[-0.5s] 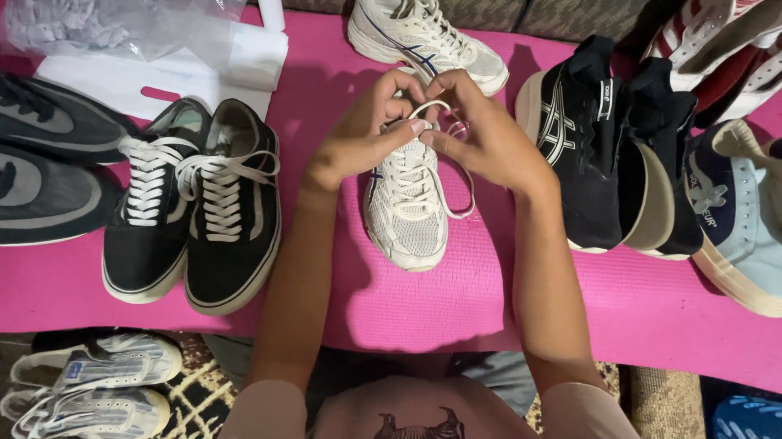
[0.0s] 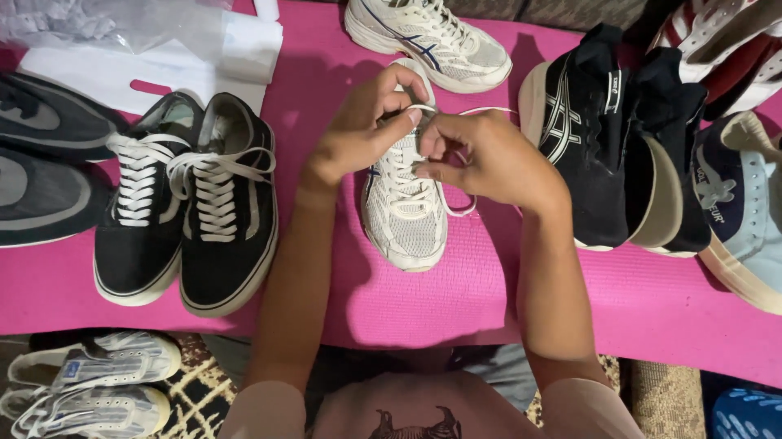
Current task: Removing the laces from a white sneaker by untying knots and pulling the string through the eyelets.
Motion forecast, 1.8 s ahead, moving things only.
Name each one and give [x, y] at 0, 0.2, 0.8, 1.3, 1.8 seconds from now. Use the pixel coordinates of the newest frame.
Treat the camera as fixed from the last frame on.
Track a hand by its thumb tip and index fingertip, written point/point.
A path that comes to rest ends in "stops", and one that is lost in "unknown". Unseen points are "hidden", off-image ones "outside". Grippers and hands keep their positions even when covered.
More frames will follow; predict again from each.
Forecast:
white shoelace: [435, 128] [429, 140] [439, 126] [446, 120] [464, 100]
left hand: [422, 115]/[422, 100] [422, 110]/[421, 99] [391, 84]/[406, 72] [392, 65]/[363, 15] [457, 107]/[450, 116]
right hand: [415, 177]/[425, 163] [425, 159]/[417, 154] [461, 117]/[461, 109] [465, 77]/[516, 94] [462, 82]/[489, 88]

